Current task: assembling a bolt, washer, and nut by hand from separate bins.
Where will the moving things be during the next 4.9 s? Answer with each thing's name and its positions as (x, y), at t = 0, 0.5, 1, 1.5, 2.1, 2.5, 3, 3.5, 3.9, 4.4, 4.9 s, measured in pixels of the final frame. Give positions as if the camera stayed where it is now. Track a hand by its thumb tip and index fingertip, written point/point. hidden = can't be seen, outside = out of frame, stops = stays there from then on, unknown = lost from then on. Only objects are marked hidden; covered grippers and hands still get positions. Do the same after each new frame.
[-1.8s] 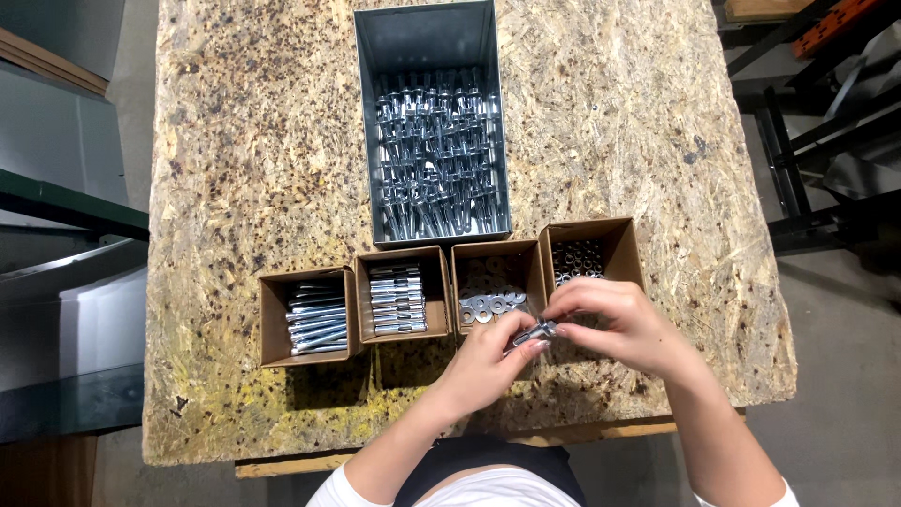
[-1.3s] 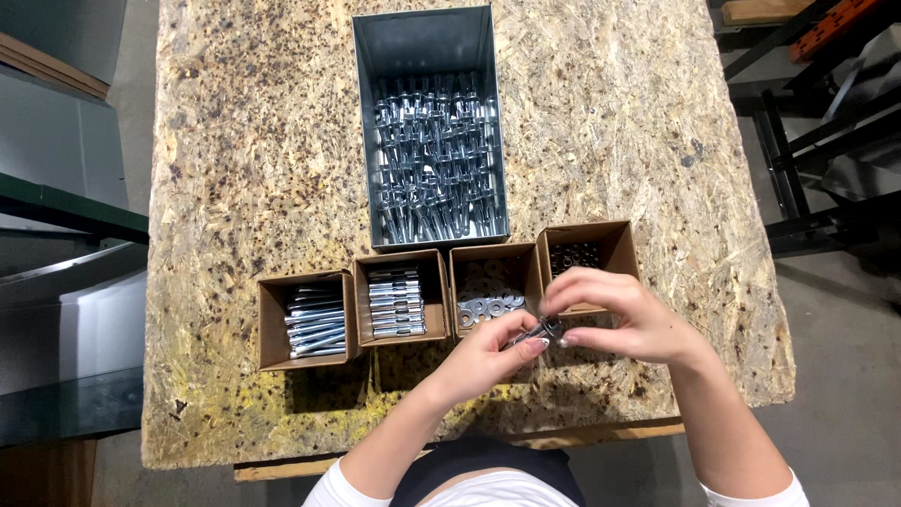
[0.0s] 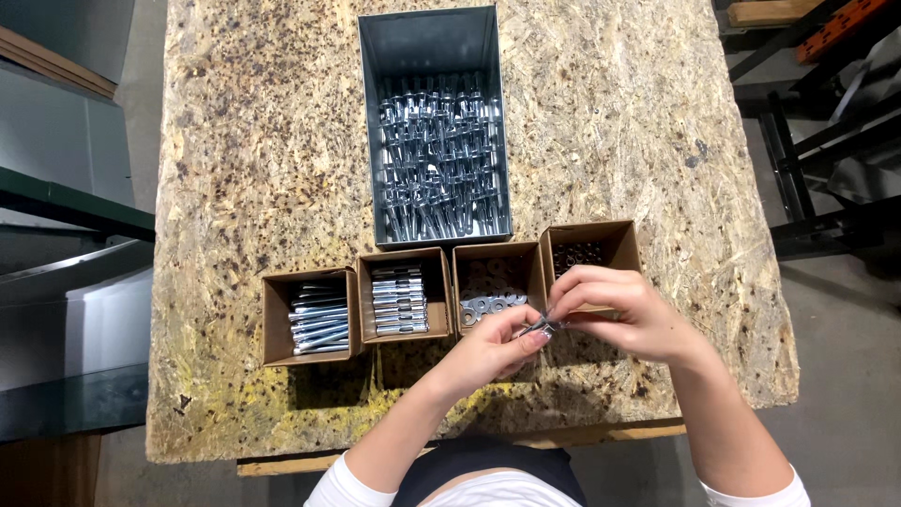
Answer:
steel anchor bolt: (532, 330) (487, 306) (473, 299) (471, 296) (455, 296) (458, 298) (464, 305) (417, 301) (381, 313) (345, 323) (297, 329)
steel hex nut: (552, 321) (573, 281) hidden hidden hidden hidden hidden hidden hidden hidden hidden
flat steel washer: (545, 324) (502, 298) (487, 291) (484, 288) (467, 286) (472, 288) (479, 293) hidden hidden hidden hidden
slotted steel sleeve: hidden hidden hidden hidden hidden hidden (464, 305) (418, 300) (386, 308) (365, 305) hidden
left hand: (545, 332)/(546, 337) (506, 313)/(509, 316) (487, 304)/(489, 309) (484, 300)/(488, 304) (468, 300)/(472, 303) (473, 300)/(476, 302) (475, 310)/(475, 299) (426, 310)/(429, 302) (385, 317)/(390, 297) (360, 333)/(351, 322) (311, 329)/(308, 326)
right hand: (563, 318)/(550, 322) (586, 289)/(575, 279) (557, 291)/(556, 290) (550, 292)/(551, 288) (579, 304)/(578, 302) (570, 301)/(568, 296) (483, 297)/(473, 276) (497, 289)/(491, 283) (403, 295)/(401, 281) (395, 297)/(386, 297) (423, 278)/(420, 274)

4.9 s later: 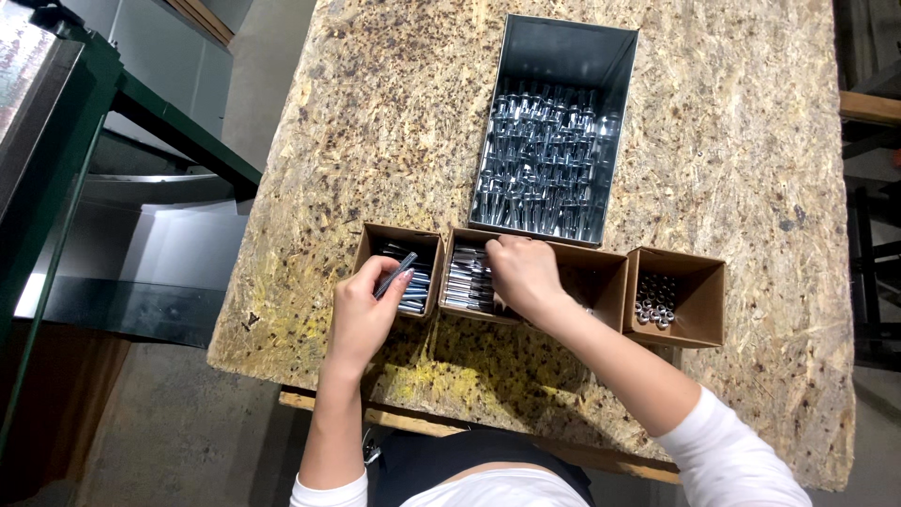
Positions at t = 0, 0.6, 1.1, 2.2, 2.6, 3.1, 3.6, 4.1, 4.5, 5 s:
steel anchor bolt: hidden hidden hidden hidden (495, 191) (548, 261) (581, 308) (583, 312) (594, 315) (603, 318)
steel hex nut: hidden hidden hidden hidden hidden (564, 253) (595, 300) (601, 306) (612, 310) (623, 319)
flat steel washer: hidden hidden hidden hidden hidden hidden (590, 303) (596, 308) (607, 314) (616, 319)
left hand: (408, 276)/(404, 273) (377, 271)/(379, 260) (398, 261)/(406, 260) (455, 284)/(464, 286) (467, 277)/(475, 276) (547, 275)/(549, 251) (581, 317)/(587, 324) (586, 322)/(589, 330) (597, 323)/(601, 333) (601, 329)/(605, 338)
right hand: (501, 265)/(500, 260) (505, 263)/(504, 259) (518, 304)/(516, 304) (484, 194)/(489, 181) (494, 199)/(502, 188) (550, 266)/(561, 251) (603, 301)/(596, 290) (607, 311)/(597, 294) (618, 312)/(611, 301) (631, 317)/(619, 308)

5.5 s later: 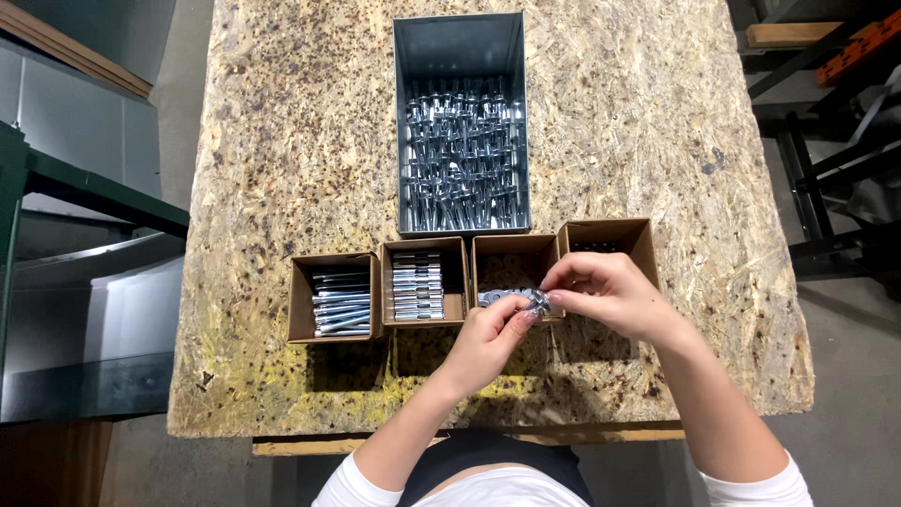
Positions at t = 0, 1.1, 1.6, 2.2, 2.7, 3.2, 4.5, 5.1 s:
steel anchor bolt: (527, 304) (505, 300) (501, 300) (485, 291) (447, 284) (408, 289) (309, 294) hidden
flat steel washer: (538, 301) (518, 295) (514, 295) (495, 284) (487, 296) hidden hidden hidden
slotted steel sleeve: hidden hidden hidden (484, 293) (448, 282) (412, 285) (418, 287) hidden
left hand: (531, 313)/(540, 323) (510, 303)/(519, 315) (505, 304)/(516, 316) (493, 295)/(497, 300) (452, 288)/(462, 293) (415, 292)/(421, 281) (314, 301)/(312, 293) (343, 287)/(354, 283)
right hand: (551, 295)/(542, 287) (568, 284)/(563, 284) (578, 283)/(581, 283) (503, 284)/(489, 263) (486, 307)/(490, 291) (448, 269)/(445, 257) (428, 301)/(436, 297) (446, 303)/(448, 306)

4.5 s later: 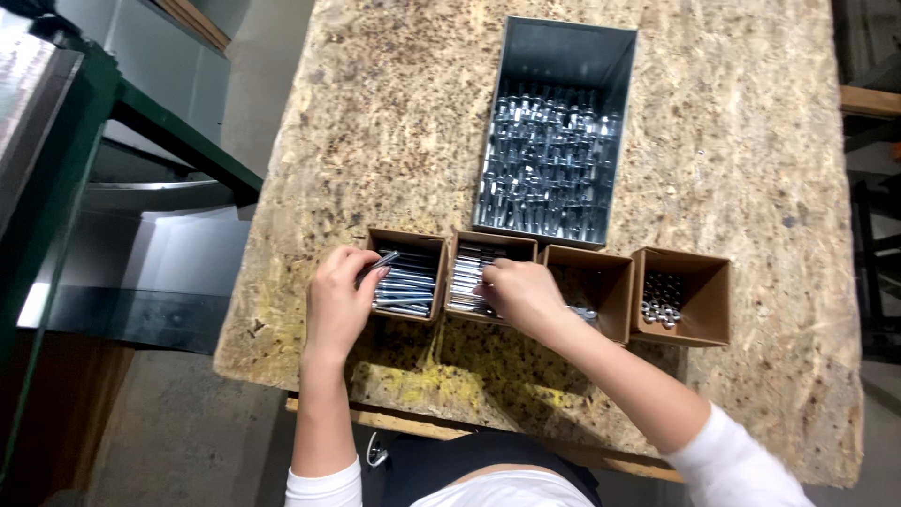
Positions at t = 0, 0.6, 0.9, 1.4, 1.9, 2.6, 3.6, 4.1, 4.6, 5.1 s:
steel anchor bolt: hidden hidden hidden hidden hidden (570, 280) (588, 308) stops
steel hex nut: hidden hidden hidden hidden hidden (586, 269) (606, 302) (607, 301) (614, 306) (650, 295)
flat steel washer: hidden hidden hidden hidden hidden (579, 274) (600, 304) (601, 303) (608, 308) (608, 306)
left hand: (383, 271)/(382, 263) (402, 264)/(412, 262) (406, 267)/(422, 262) (489, 281)/(498, 275) (499, 279)/(508, 276) (578, 293)/(573, 278) (595, 317)/(592, 315) (594, 318)/(592, 316) (599, 321)/(597, 321) (602, 324)/(602, 328)
right hand: (486, 294)/(494, 292) (514, 298)/(514, 302) (542, 264)/(541, 265) (490, 202)/(496, 188) (503, 200)/(512, 187) (579, 279)/(582, 271) (613, 303)/(604, 294) (610, 307)/(601, 290) (615, 312)/(608, 291) (658, 288)/(642, 284)

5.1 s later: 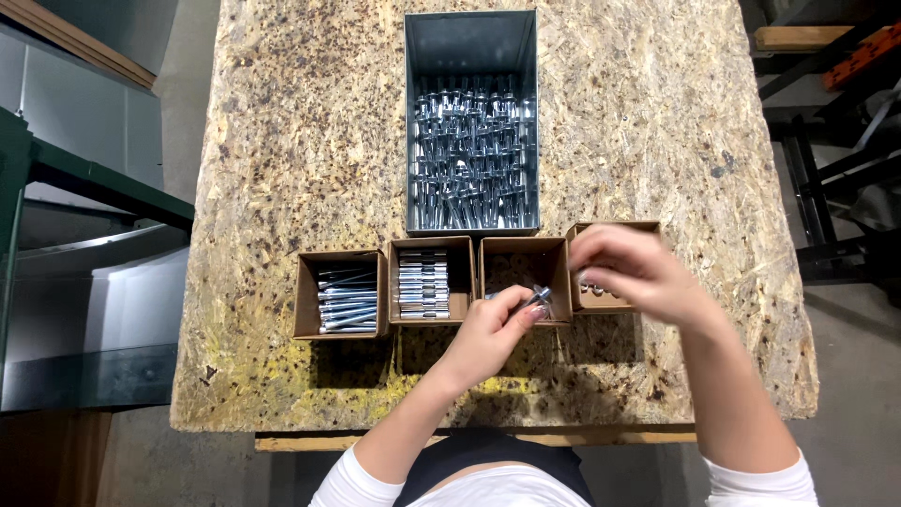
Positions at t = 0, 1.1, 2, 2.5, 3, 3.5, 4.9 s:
steel anchor bolt: (529, 301) (509, 306) (505, 307) (506, 306) (500, 293) (476, 289) (383, 297)
flat steel washer: (542, 294) (523, 298) (519, 300) (518, 299) (511, 286) (509, 270) hidden
slotted steel sleeve: hidden hidden hidden hidden (498, 295) (477, 288) (391, 292)
left hand: (539, 313)/(540, 317) (519, 314)/(524, 319) (515, 317)/(519, 321) (513, 315)/(517, 320) (509, 301)/(510, 301) (481, 299)/(486, 299) (401, 299)/(394, 272)
right hand: (584, 269)/(567, 267) (595, 264)/(602, 268) (601, 261)/(602, 265) (598, 257)/(597, 262) (556, 259)/(546, 235) (517, 279)/(503, 260) (404, 280)/(397, 279)

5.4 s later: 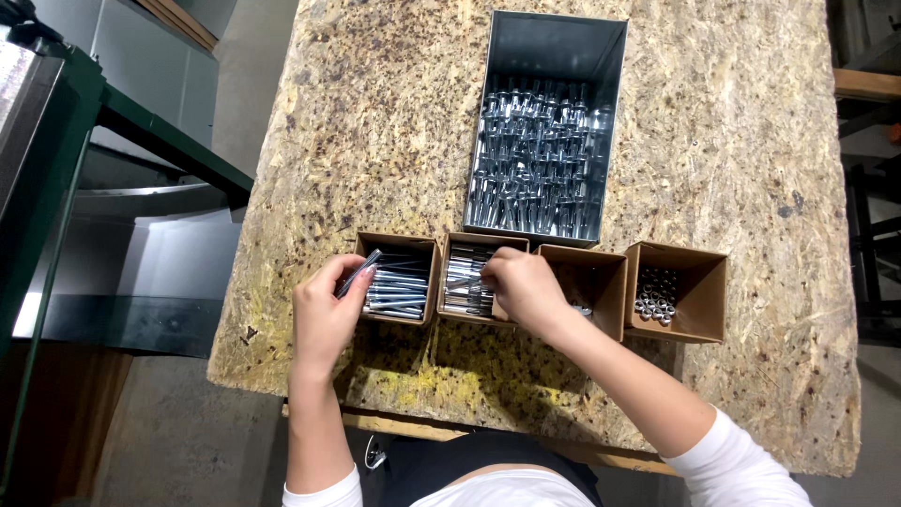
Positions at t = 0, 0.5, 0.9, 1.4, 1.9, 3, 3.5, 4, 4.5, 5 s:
steel anchor bolt: (359, 270) (389, 269) hidden hidden hidden hidden hidden hidden hidden hidden
steel anchor bolt with nut and washer: hidden hidden hidden hidden hidden (513, 201) (552, 290) (567, 303) (567, 298) (569, 295)
left hand: (371, 276)/(371, 267) (377, 281)/(381, 271) (386, 292)/(389, 294) (385, 295)/(393, 295) (426, 273)/(437, 272) (497, 257)/(504, 247) (560, 298)/(554, 290) (577, 313)/(573, 317) (578, 307)/(571, 313) (574, 303)/(570, 309)
right hand: (489, 281)/(487, 283) (499, 294)/(492, 279) (497, 296)/(492, 290) (497, 291)/(494, 289) (557, 222)/(548, 212) (528, 189)/(534, 182) (567, 279)/(560, 277) (591, 300)/(582, 277) (592, 295)/(585, 281) (589, 287)/(582, 266)

